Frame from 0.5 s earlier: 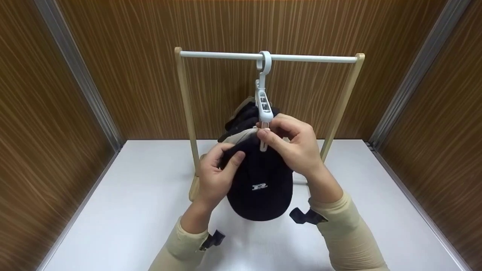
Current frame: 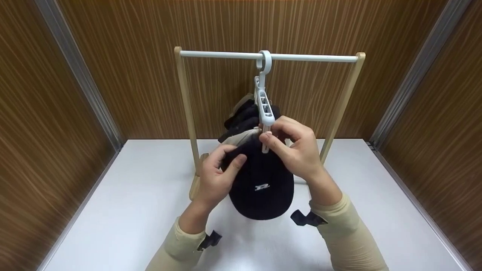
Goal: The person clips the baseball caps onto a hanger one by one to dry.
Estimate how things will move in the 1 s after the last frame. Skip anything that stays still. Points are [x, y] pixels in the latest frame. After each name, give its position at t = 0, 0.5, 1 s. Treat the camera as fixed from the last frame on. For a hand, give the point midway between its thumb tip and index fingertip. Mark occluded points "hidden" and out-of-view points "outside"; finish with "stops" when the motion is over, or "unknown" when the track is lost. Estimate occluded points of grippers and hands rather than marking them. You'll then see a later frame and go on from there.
right hand: [268, 134] [268, 137] [270, 144]

